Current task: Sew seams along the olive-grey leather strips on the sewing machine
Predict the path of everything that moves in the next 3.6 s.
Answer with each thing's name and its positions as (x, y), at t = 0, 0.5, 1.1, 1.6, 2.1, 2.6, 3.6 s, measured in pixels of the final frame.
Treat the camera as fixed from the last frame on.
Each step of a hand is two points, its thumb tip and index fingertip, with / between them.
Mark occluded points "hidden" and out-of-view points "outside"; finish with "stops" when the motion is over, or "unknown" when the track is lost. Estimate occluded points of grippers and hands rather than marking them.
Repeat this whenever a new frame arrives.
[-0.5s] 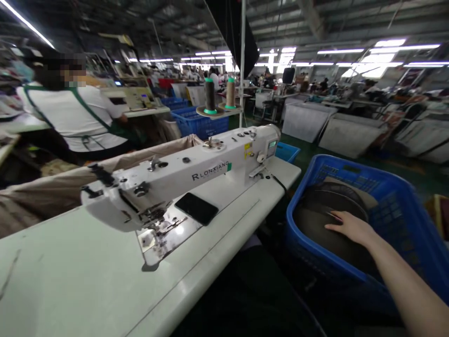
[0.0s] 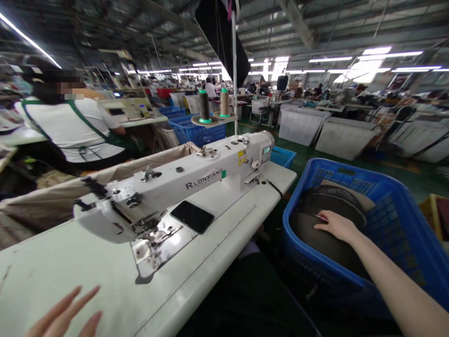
olive-grey leather strip: (328, 242) (276, 219) outside (141, 334) (139, 329) (136, 331) (127, 305)
thread snips: (323, 219) (306, 233) (156, 269) (165, 266) stops
right hand: (320, 222)/(323, 220) (290, 240)/(294, 234) (166, 269)/(150, 266) (173, 263)/(155, 261) stops

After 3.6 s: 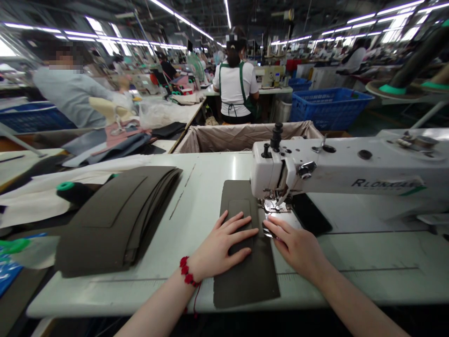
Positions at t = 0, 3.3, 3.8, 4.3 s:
olive-grey leather strip: (243, 243) (236, 189) (232, 198) (188, 272)
left hand: (248, 250)/(259, 232) (248, 236)/(245, 208) (248, 241)/(239, 213) (216, 271)/(207, 242)

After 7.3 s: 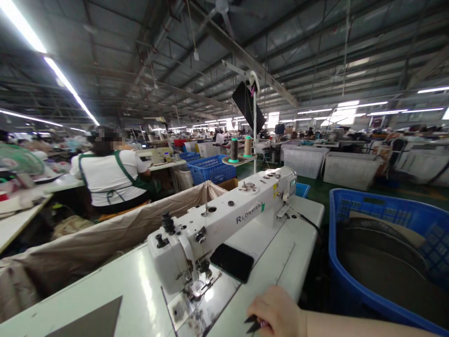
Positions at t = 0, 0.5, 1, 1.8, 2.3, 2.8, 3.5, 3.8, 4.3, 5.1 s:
thread snips: (255, 324) (279, 327) (315, 331) (275, 252) (276, 248) (281, 246) (279, 209) (278, 194) (276, 170) (255, 180)

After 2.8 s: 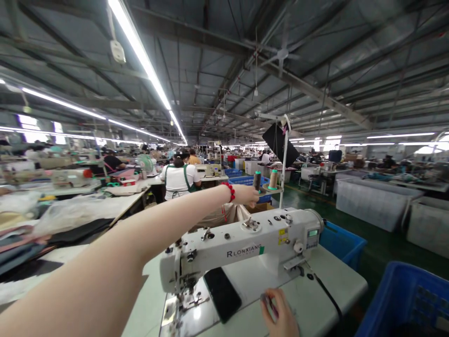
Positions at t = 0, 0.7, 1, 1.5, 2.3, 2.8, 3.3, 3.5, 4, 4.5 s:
thread snips: (272, 305) (276, 261) (278, 244) (280, 217) (257, 222) hidden hidden hidden hidden hidden
left hand: (259, 204)/(257, 201) (259, 283)/(255, 286) (258, 281)/(254, 285) (260, 288)/(256, 291) (270, 298)/(265, 295) (259, 263)/(257, 265) (253, 261)/(251, 266) (255, 261)/(254, 265) (252, 303)/(251, 311) (249, 282)/(249, 290)
right hand: (264, 302)/(266, 298) (250, 222)/(254, 222) (249, 218)/(253, 218) (269, 222)/(273, 230) (257, 230)/(261, 235) (251, 224)/(255, 222) (251, 225)/(254, 221) (251, 225)/(254, 221) (256, 223)/(259, 220) (253, 223)/(255, 220)

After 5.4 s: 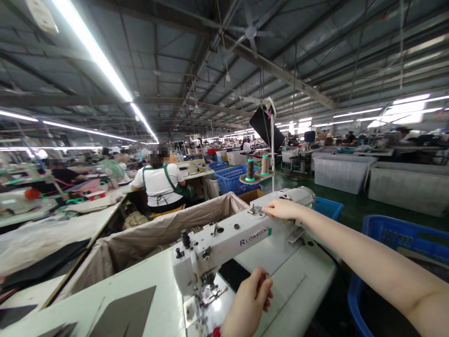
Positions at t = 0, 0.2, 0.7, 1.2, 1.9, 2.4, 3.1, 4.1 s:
thread snips: hidden hidden (256, 208) (257, 274) (253, 324) (251, 329) outside outside
silver bobbin with thread: hidden hidden (271, 320) outside outside outside outside outside
left hand: (271, 280)/(272, 287) (274, 278)/(274, 285) (265, 315)/(278, 325) outside outside outside outside outside
right hand: (262, 209)/(272, 219) (259, 210)/(269, 219) (250, 209)/(252, 208) (247, 281)/(238, 277) outside outside outside outside

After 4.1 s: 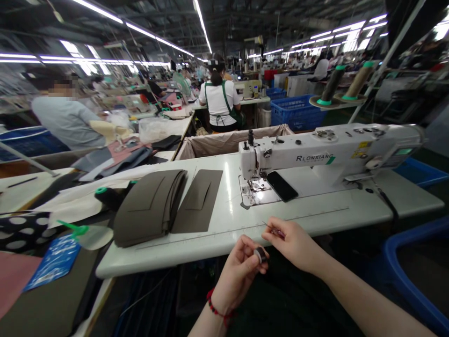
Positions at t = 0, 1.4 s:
thread snips: (276, 232) (224, 250)
dark bobbin case: (262, 255) (205, 270)
left hand: (259, 256)/(255, 250) (201, 267)/(211, 261)
right hand: (266, 235)/(272, 241) (226, 246)/(229, 270)

